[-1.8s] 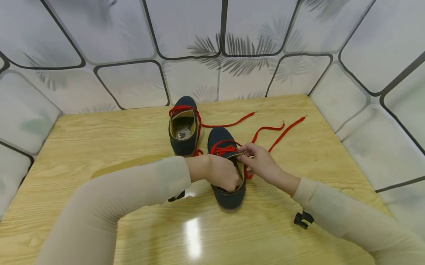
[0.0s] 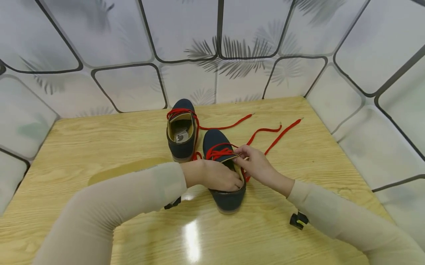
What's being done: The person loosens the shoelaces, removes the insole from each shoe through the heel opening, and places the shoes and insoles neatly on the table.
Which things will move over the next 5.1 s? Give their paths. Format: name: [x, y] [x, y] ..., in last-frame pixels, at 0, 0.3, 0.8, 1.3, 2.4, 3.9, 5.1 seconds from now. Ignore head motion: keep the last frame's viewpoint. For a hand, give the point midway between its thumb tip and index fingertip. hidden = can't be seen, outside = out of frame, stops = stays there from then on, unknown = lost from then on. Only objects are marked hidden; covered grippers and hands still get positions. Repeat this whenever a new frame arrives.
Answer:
tan insole with white underside: hidden hidden hidden hidden hidden [227, 180] [229, 190]
left hand: [231, 189] [232, 189] [233, 189] [233, 188] [233, 189] [230, 175] [235, 184]

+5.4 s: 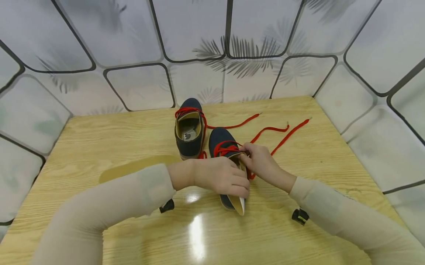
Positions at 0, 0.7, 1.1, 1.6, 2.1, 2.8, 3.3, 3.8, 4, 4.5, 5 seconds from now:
tan insole with white underside: [237, 198] [238, 180] [233, 152] [193, 151] [180, 166] [147, 194] [139, 199] [132, 204] [134, 203] [135, 200] [134, 199]
left hand: [244, 193] [246, 173] [221, 143] [160, 128] [142, 154] [111, 197] unknown

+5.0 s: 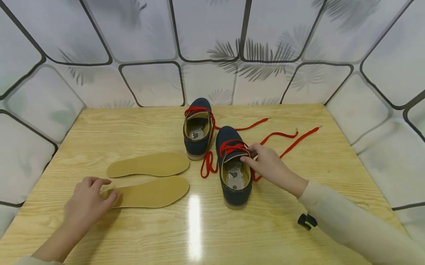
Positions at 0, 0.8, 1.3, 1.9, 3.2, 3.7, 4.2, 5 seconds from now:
navy shoe with red laces: [234, 166] [234, 167] [234, 167] [234, 166] [237, 157] [236, 157] [236, 147] [229, 129]
left hand: [116, 189] [165, 184] [208, 185] [231, 190] [235, 182] [235, 180] [236, 167] [229, 143]
right hand: [244, 156] [246, 172] [246, 177] [243, 193] [243, 182] [243, 181] [242, 168] [235, 146]

